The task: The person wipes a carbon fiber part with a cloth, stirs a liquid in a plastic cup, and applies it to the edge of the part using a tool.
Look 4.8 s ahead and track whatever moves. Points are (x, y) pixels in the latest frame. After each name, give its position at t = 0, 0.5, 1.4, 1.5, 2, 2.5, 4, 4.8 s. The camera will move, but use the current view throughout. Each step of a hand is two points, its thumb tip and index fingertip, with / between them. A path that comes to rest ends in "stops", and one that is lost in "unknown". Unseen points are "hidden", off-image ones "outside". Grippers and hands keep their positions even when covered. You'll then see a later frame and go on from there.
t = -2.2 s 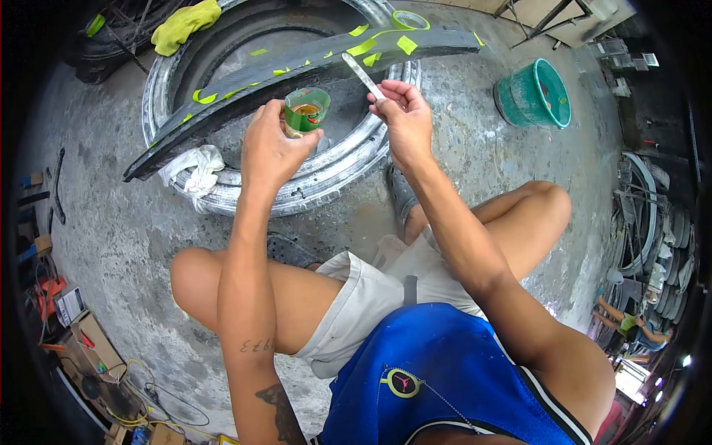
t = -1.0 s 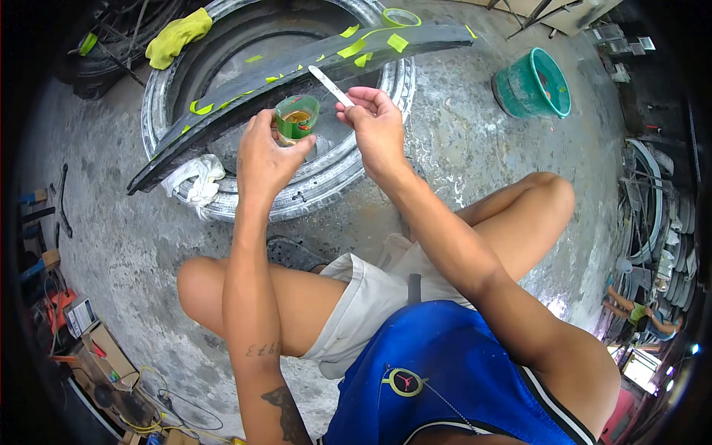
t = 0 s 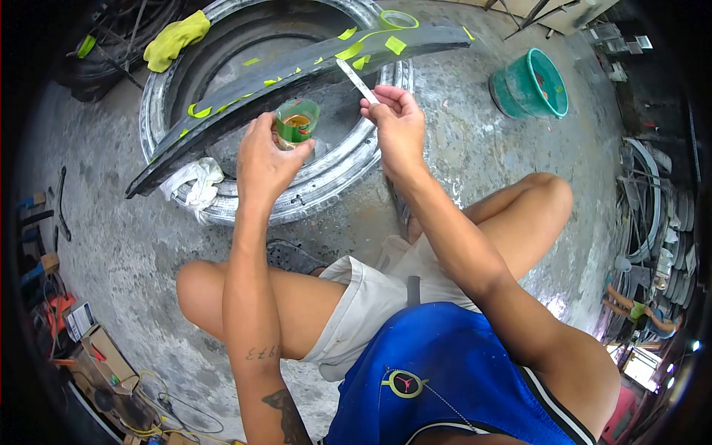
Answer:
green plastic cup: (296, 121) (294, 125) (318, 114) (316, 112) (294, 108) (289, 109) (290, 119) (293, 119)
flat metal spatula with green grip: (360, 85) (361, 102) (342, 94) (334, 90) (334, 58) (328, 65) (336, 57) (343, 54)
left hand: (310, 141)/(280, 123) (309, 142)/(282, 120) (317, 129)/(298, 104) (316, 128)/(296, 103) (307, 124)/(280, 106) (306, 124)/(277, 111) (302, 133)/(277, 116) (305, 133)/(281, 116)
right hand: (372, 101)/(375, 86) (380, 120)/(381, 102) (357, 91)/(340, 87) (356, 83)/(339, 79) (343, 59)/(334, 57) (344, 63)/(330, 60) (353, 58)/(338, 55) (359, 54)/(346, 51)

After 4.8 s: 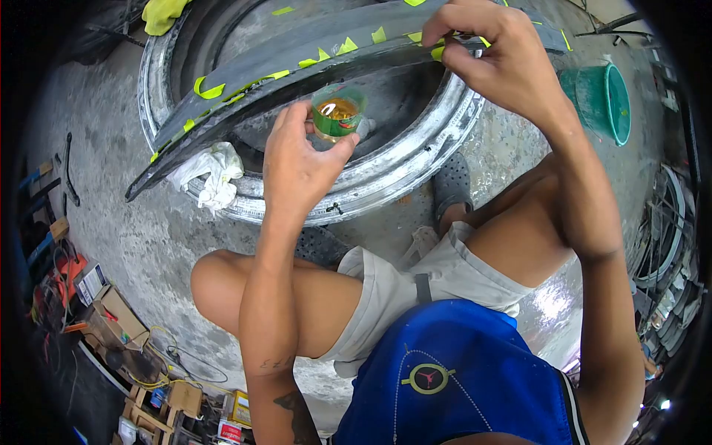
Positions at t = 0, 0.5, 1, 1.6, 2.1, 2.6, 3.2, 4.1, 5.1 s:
green plastic cup: (337, 112) (337, 117) (333, 117) (336, 117) (339, 118) (339, 119) (344, 126) stops
flat metal spatula with green grip: (428, 46) (405, 47) (396, 44) (398, 46) (390, 51) (423, 47) (435, 53) (418, 70) (414, 71)
left hand: (352, 136)/(320, 105) (351, 140)/(317, 110) (347, 141)/(314, 112) (350, 142)/(317, 110) (353, 142)/(321, 109) (353, 145)/(321, 110) (357, 151)/(328, 116) stops
right hand: (453, 52)/(434, 42) (430, 50)/(408, 43) (420, 45)/(398, 40) (424, 47)/(402, 43) (422, 53)/(399, 46) (449, 52)/(430, 43) (462, 59)/(443, 50) (461, 94)/(441, 85) (450, 92)/(435, 87)

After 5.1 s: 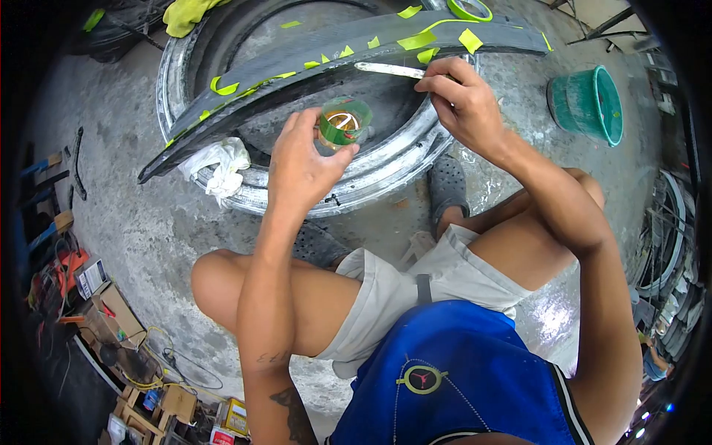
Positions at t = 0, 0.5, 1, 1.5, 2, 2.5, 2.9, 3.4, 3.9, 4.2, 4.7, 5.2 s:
green plastic cup: (343, 123) (346, 133) (197, 277) (118, 290) (80, 194) (129, 161) (227, 151) (314, 138) (304, 133) (298, 124) stops
flat metal spatula with green grip: (403, 71) (432, 96) (390, 209) hidden hidden hidden (388, 136) (348, 136) (345, 118) (344, 101) (340, 83) (341, 83)
beige plastic stool: (418, 245) (418, 245) hidden hidden hidden (347, 243) stops
left hand: (351, 144)/(325, 112) (356, 156)/(327, 115) (233, 280)/(188, 264) (148, 287)/(116, 271) (103, 196)/(90, 182) (144, 176)/(122, 145) (231, 176)/(201, 127) (309, 154)/(289, 112) (310, 150)/(279, 114) (312, 145)/(276, 113) (313, 145)/(274, 117) (314, 148)/(276, 119)
right hand: (435, 90)/(420, 84) (464, 106)/(445, 88) (391, 214)/(388, 209) (383, 290)/(381, 288) (347, 263)/(348, 260) (360, 238)/(364, 235) (443, 174)/(410, 124) (391, 154)/(370, 137) (380, 132)/(363, 117) (371, 118)/(359, 101) (364, 97)/(354, 81) (367, 96)/(355, 80)

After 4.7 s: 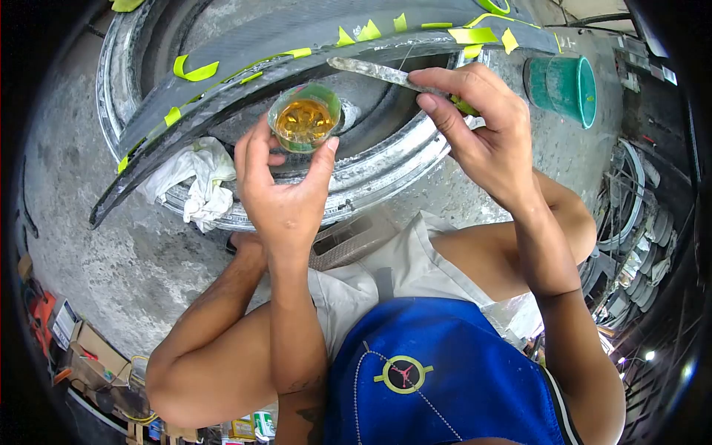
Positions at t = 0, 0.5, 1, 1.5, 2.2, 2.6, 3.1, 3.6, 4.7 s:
green plastic cup: (304, 118) (308, 122) (311, 124) (310, 126) (297, 135) (250, 161) (225, 175) (231, 175) (237, 174)
flat metal spatula with green grip: (393, 76) (393, 75) (396, 77) (396, 69) (452, 73) (362, 118) (315, 118) (326, 114) (327, 113)
left hand: (327, 145)/(273, 110) (328, 149)/(276, 112) (330, 150)/(280, 113) (330, 152)/(282, 115) (322, 158)/(271, 124) (283, 178)/(230, 158) (262, 188)/(212, 169) (268, 189)/(219, 167) (273, 189)/(223, 166)
right hand: (424, 100)/(418, 78) (425, 98)/(416, 76) (426, 100)/(423, 80) (429, 86)/(423, 68) (479, 95)/(465, 77) (392, 134)/(371, 124) (334, 135)/(324, 130) stops

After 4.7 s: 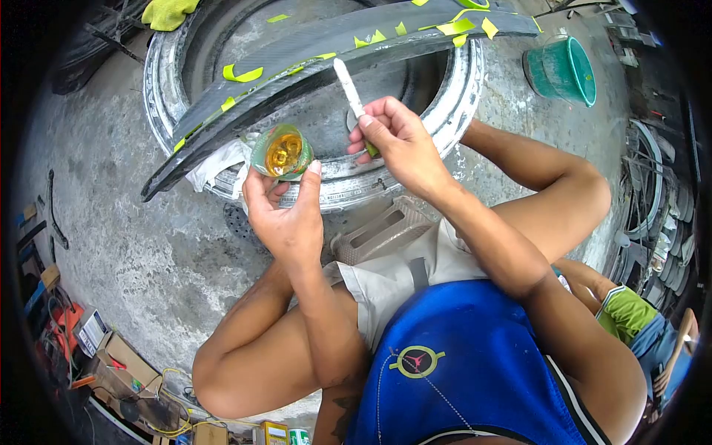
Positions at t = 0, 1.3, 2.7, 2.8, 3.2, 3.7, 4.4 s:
green plastic cup: (283, 152) (285, 152) (286, 151) (287, 152) (287, 152) (283, 154) (309, 147)
flat metal spatula with green grip: (354, 100) (367, 99) (358, 97) (351, 102) (357, 99) (314, 116) (330, 141)
left hand: (314, 162)/(270, 148) (317, 162)/(273, 148) (312, 160)/(275, 147) (313, 161)/(276, 146) (316, 163)/(272, 149) (313, 163)/(271, 150) (308, 161)/(270, 130)
right hand: (359, 115)/(357, 115) (381, 117)/(377, 115) (359, 113)/(362, 111) (350, 118)/(353, 115) (356, 113)/(361, 111) (318, 136)/(324, 127) (360, 142)/(349, 138)

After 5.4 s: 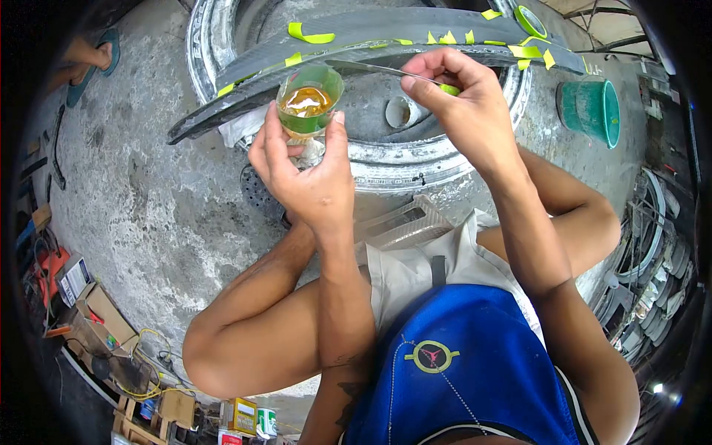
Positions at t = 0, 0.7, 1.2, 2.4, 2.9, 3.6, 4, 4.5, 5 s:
green plastic cup: (308, 100) (285, 116) (288, 116) (290, 119) (294, 117) (292, 117) (295, 117) (294, 118) (274, 126)
flat metal spatula with green grip: (389, 71) (390, 69) (411, 65) (403, 76) (419, 68) (430, 60) (434, 61) (426, 62) (367, 72)
left hand: (337, 119)/(274, 102) (318, 124)/(259, 122) (325, 124)/(267, 121) (318, 127)/(274, 119) (323, 126)/(278, 116) (322, 127)/(275, 118) (333, 124)/(279, 118) (331, 126)/(276, 121) (313, 130)/(260, 128)
right hand: (406, 79)/(406, 71) (404, 78)/(405, 70) (424, 76)/(426, 67) (416, 86)/(418, 79) (434, 79)/(437, 70) (447, 65)/(448, 57) (451, 68)/(454, 61) (442, 71)/(444, 62) (386, 78)/(384, 67)

